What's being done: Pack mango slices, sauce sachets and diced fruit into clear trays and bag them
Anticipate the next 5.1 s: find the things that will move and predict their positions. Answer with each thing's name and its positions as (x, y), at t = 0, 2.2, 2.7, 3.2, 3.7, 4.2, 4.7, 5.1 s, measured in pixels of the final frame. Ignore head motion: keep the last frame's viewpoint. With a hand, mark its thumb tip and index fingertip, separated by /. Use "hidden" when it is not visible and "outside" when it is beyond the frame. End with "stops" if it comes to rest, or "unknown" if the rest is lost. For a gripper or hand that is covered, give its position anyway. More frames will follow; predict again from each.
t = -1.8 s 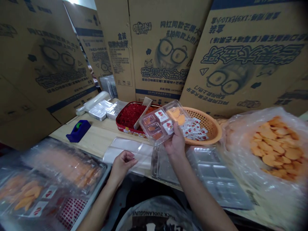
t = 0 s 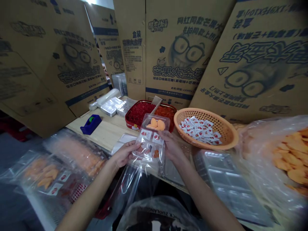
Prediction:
clear compartment tray: hidden (221, 184) (222, 182) (224, 188) (231, 189) (241, 194) (235, 192) (236, 192)
right hand: (159, 131)/(159, 130) (227, 153)/(226, 150) (220, 154)/(214, 151) (227, 156)/(222, 157) (224, 156)/(220, 155) (245, 157)/(234, 152) (302, 179)/(297, 178) (307, 177)/(301, 176)

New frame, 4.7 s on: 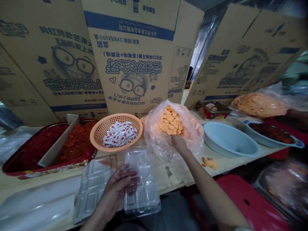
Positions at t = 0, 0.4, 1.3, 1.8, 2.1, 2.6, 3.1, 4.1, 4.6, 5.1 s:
clear compartment tray: (141, 180) (141, 179) (141, 178) (126, 177) (122, 177) (100, 180) (96, 183) (81, 178) (74, 180) (74, 183)
orange mango slice: hidden hidden (136, 154) (123, 155) (113, 157) (88, 163) (86, 164) (62, 166) (57, 169) (54, 169)
orange mango slice: hidden hidden hidden (166, 130) (124, 149) (102, 155) (99, 158) (74, 159) (70, 162) (64, 163)
left hand: (132, 176)/(129, 165) (134, 172)/(131, 161) (132, 172)/(130, 159) (120, 177)/(117, 161) (111, 180)/(109, 163) (90, 186)/(89, 169) (83, 189)/(86, 169) (58, 193)/(59, 172) (53, 194)/(55, 174) (51, 200)/(55, 174)
right hand: (172, 140)/(171, 141) (173, 137)/(172, 138) (174, 136)/(175, 135) (168, 131)/(168, 131) (129, 147)/(129, 148) (105, 159)/(108, 162) (98, 154)/(101, 151) (119, 149)/(113, 146) (111, 137)/(114, 138) (64, 178)/(67, 180)

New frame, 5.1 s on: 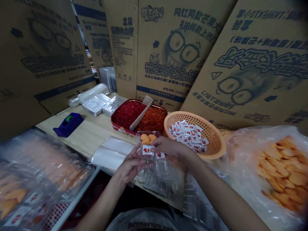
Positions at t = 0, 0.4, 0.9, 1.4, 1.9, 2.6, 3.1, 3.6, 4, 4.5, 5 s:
clear compartment tray: (152, 157) (145, 156) (130, 153) (120, 150) (114, 145) (115, 139) stops
orange mango slice: (145, 139) (138, 140) (123, 139) (112, 137) (104, 135) (104, 130) stops
orange mango slice: (152, 139) (145, 139) (131, 137) (120, 135) (112, 132) (111, 127) stops
white and red sauce sachet: (148, 150) (138, 153) (124, 152) (112, 151) (105, 147) (107, 139) stops
white and red sauce sachet: (160, 155) (155, 144) (135, 148) (124, 146) (118, 141) (118, 134) stops
left hand: (145, 162)/(142, 142) (138, 163)/(135, 143) (124, 161)/(122, 142) (111, 159)/(110, 142) (107, 153)/(104, 139) (110, 145)/(104, 133) (110, 146)/(105, 134) (109, 146)/(104, 133) (107, 143)/(105, 134) stops
right hand: (152, 151)/(153, 154) (154, 141)/(149, 139) (140, 150)/(131, 142) (134, 140)/(128, 133) (150, 128)/(149, 128) (125, 138)/(129, 137) (125, 138)/(127, 140) (126, 138)/(125, 138) (111, 149)/(104, 148) (149, 135)/(149, 134) (136, 131)/(136, 130)

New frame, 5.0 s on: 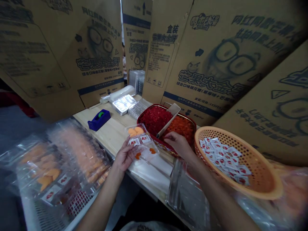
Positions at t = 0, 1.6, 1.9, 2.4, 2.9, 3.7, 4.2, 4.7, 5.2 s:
clear compartment tray: (141, 142) (129, 144) (132, 143) (139, 149) (146, 157) (149, 161) (147, 162) (150, 171) (153, 173)
orange mango slice: (132, 133) (121, 133) (123, 131) (129, 137) (137, 143) (141, 146) (140, 148) (145, 153) (152, 155)
orange mango slice: (139, 131) (128, 130) (131, 129) (137, 134) (145, 142) (150, 145) (148, 147) (153, 154) (161, 157)
white and red sauce sachet: (134, 142) (122, 144) (125, 142) (131, 148) (137, 155) (141, 159) (140, 161) (144, 167) (150, 170)
white and red sauce sachet: (145, 139) (134, 139) (136, 138) (143, 144) (150, 152) (154, 156) (152, 158) (157, 167) (164, 172)
pinch of orange diced fruit: (153, 151) (143, 151) (145, 150) (151, 159) (159, 169) (163, 176) (161, 178) (163, 190) (165, 201)
dark red diced fruit: hidden hidden (149, 122) (144, 160) (151, 174) (153, 180) (152, 182) (153, 192) (158, 197)
clear plastic tray lid: (189, 194) (189, 194) (189, 194) (189, 194) (189, 194) (186, 190) (187, 192) (193, 196) (156, 173)
left hand: (134, 145)/(131, 135) (123, 147)/(119, 137) (126, 145)/(122, 134) (131, 152)/(128, 139) (137, 160)/(135, 146) (141, 165)/(139, 149) (140, 167)/(137, 151) (143, 171)/(142, 155) (147, 177)/(144, 157)
right hand: (165, 140)/(165, 139) (138, 122)/(140, 120) (149, 122)/(148, 123) (149, 161)/(145, 161) (173, 161)/(167, 157) (191, 165)/(189, 160) (193, 165)/(189, 160) (180, 150)/(178, 160) (140, 142)/(143, 141)

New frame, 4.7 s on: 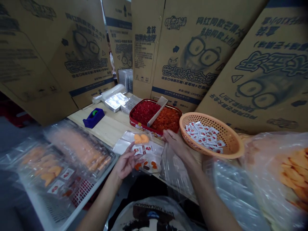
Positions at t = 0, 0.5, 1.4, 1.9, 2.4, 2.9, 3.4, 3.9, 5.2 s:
clear compartment tray: (143, 152) (145, 153) (158, 157) (178, 157) (182, 157) (184, 157) (197, 142) (189, 124) (189, 128)
orange mango slice: (138, 139) (143, 139) (155, 140) (179, 138) (184, 138) (186, 138) (207, 127) (203, 116) (204, 120)
orange mango slice: (144, 139) (150, 140) (162, 142) (188, 143) (193, 143) (196, 143) (214, 134) (211, 123) (211, 128)
white and red sauce sachet: (137, 150) (142, 151) (152, 153) (172, 149) (176, 147) (178, 147) (194, 131) (188, 115) (187, 118)
white and red sauce sachet: (148, 149) (154, 151) (165, 156) (186, 157) (189, 156) (192, 157) (205, 145) (195, 130) (193, 133)
pinch of orange diced fruit: (154, 165) (156, 171) (167, 177) (182, 177) (184, 174) (185, 175) (192, 158) (179, 137) (177, 139)
dark red diced fruit: (146, 167) (150, 170) (158, 175) (173, 171) (176, 169) (177, 169) (186, 149) (175, 129) (174, 131)
clear plastic tray lid: (174, 160) (148, 153) (158, 157) (178, 157) (182, 157) (184, 157) (198, 142) (191, 125) (192, 128)
clear plastic bag: (132, 149) (132, 149) (132, 149) (145, 150) (151, 150) (152, 150) (169, 141) (165, 160) (163, 171)
left hand: (136, 152)/(135, 141) (139, 155)/(137, 143) (146, 143)/(151, 144) (149, 137)/(148, 137) (147, 137)/(148, 138) (147, 138)/(148, 140) (150, 134)/(146, 138) (151, 156)/(147, 150) (151, 161)/(146, 161)
right hand: (164, 130)/(164, 139) (133, 131)/(136, 130) (163, 148)/(160, 147) (185, 148)/(183, 145) (190, 148)/(189, 144) (192, 148)/(192, 145) (210, 138)/(208, 135) (204, 124)/(200, 119) (204, 128)/(201, 123)

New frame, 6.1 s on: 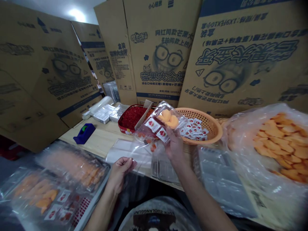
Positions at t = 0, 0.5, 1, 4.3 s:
clear compartment tray: (158, 128) (152, 140) (145, 143) hidden
orange mango slice: (165, 116) (152, 124) (145, 127) hidden
orange mango slice: (173, 122) (161, 126) (153, 129) hidden
white and red sauce sachet: (152, 124) (144, 136) (138, 141) hidden
white and red sauce sachet: (163, 134) (158, 141) (150, 143) hidden
pinch of orange diced fruit: (153, 147) (155, 158) (150, 162) hidden
dark red diced fruit: (148, 146) (146, 156) (142, 159) hidden
clear plastic tray lid: (158, 128) (152, 140) (145, 143) hidden
clear plastic bag: (135, 160) (136, 169) (134, 170) hidden
left hand: (132, 159)/(132, 161) (135, 160)/(137, 157) (134, 149)/(136, 148) (204, 190)/(207, 173)
right hand: (167, 127)/(169, 121) (158, 132)/(159, 128) (152, 136)/(152, 131) (211, 148)/(206, 144)

